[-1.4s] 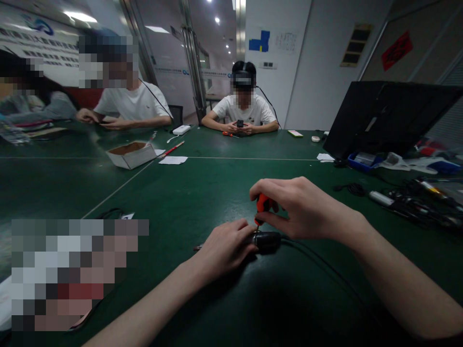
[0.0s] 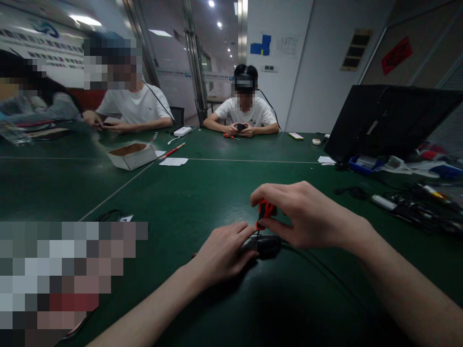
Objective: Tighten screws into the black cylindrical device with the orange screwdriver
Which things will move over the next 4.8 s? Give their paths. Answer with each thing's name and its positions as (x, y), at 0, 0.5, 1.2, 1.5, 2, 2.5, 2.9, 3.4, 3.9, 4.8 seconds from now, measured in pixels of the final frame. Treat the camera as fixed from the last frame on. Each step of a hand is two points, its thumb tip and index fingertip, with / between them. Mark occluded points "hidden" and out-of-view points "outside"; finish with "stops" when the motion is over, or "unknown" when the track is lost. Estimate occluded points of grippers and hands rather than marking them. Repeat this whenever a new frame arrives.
right hand: (264, 221)/(253, 207) (266, 221)/(255, 211) (259, 224)/(253, 214) (265, 224)/(254, 215) (263, 223)/(257, 213) (262, 221)/(261, 213) (258, 226)/(263, 216) (261, 222)/(258, 214) (262, 221)/(257, 213) (265, 225)/(257, 219)

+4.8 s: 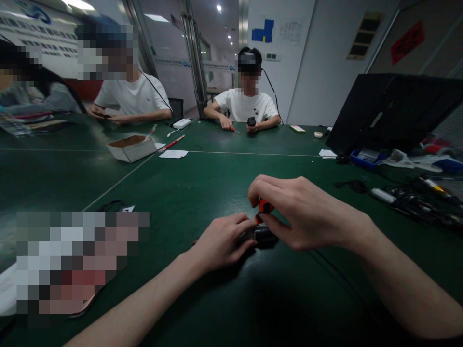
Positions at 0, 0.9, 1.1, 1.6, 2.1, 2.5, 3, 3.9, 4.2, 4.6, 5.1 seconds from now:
orange and black screwdriver: (263, 208) (269, 205) (272, 205) (279, 217) (283, 211) (277, 207) (278, 208) (274, 205) (276, 209) stops
left hand: (253, 241)/(255, 233) (252, 241)/(256, 232) (252, 242)/(256, 232) (251, 243)/(256, 233) (256, 252)/(260, 246) stops
right hand: (263, 215)/(254, 209) (266, 211)/(261, 199) (258, 211)/(269, 201) (270, 220)/(276, 205) (270, 218)/(287, 191) (267, 218)/(281, 184) (267, 219)/(285, 184) (270, 219)/(281, 179) (263, 224)/(282, 185) (266, 220)/(283, 182) (268, 218)/(285, 179)

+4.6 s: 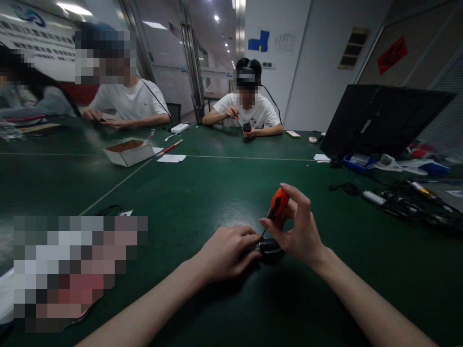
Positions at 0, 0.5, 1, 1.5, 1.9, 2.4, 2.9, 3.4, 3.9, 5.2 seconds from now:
right hand: (264, 221)/(280, 185) (267, 220)/(282, 183) (269, 218)/(279, 184) (270, 220)/(278, 185) (264, 223)/(280, 190) (263, 223)/(283, 195) (263, 223)/(282, 195) (267, 220)/(279, 189) (268, 219)/(279, 189) (271, 217)/(284, 189)

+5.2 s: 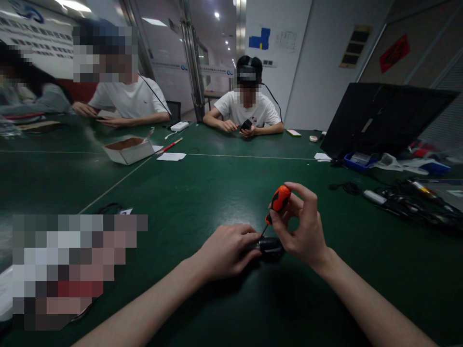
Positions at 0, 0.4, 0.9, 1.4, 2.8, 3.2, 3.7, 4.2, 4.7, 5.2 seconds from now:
orange and black screwdriver: (276, 206) (275, 207) (261, 200) (268, 204) (264, 206) (264, 203) (269, 208) (266, 206) (271, 210) (273, 205)
right hand: (271, 216)/(285, 187) (267, 217)/(280, 191) (250, 207)/(256, 190) (261, 196)/(269, 187) (252, 195)/(253, 192) (264, 198)/(259, 187) (260, 179)/(263, 187) (255, 198)/(263, 193) (260, 194)/(268, 200) (255, 204)/(270, 199)

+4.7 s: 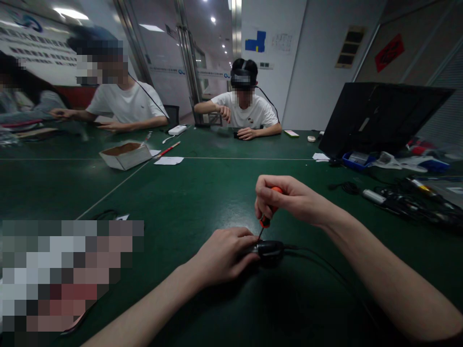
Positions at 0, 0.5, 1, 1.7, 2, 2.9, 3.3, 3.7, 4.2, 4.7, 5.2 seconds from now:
orange and black screwdriver: (266, 214) (269, 209) (261, 206) (270, 211) (266, 206) (268, 208) (268, 206) (264, 207) (264, 209) (267, 205) (270, 211)
right hand: (255, 199)/(264, 204) (251, 208)/(266, 203) (260, 212)/(255, 202) (250, 212)/(266, 205) (258, 210)/(261, 199) (254, 198)/(267, 194) (256, 205)/(264, 193) (258, 216)/(257, 204) (253, 198)/(258, 199) (256, 209)/(261, 196) (257, 201)/(260, 202)

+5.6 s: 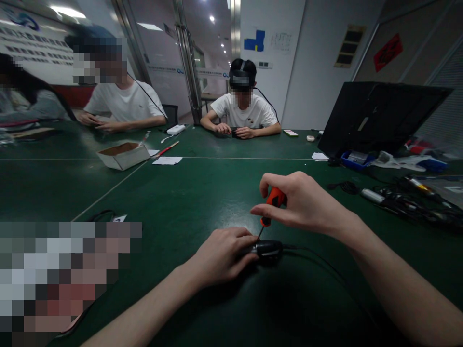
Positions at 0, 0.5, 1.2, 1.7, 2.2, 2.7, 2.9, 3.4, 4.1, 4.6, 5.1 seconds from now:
orange and black screwdriver: (270, 207) (266, 210) (267, 205) (264, 202) (260, 201) (262, 201) (263, 202) (257, 202) (258, 203) (261, 204) (268, 214)
right hand: (253, 212)/(267, 201) (265, 221)/(262, 211) (258, 211)/(263, 200) (257, 208)/(259, 202) (253, 200)/(259, 180) (257, 197)/(254, 183) (258, 197)/(256, 181) (259, 196)/(246, 182) (263, 196)/(246, 182) (264, 202)/(251, 192) (258, 204)/(261, 208)

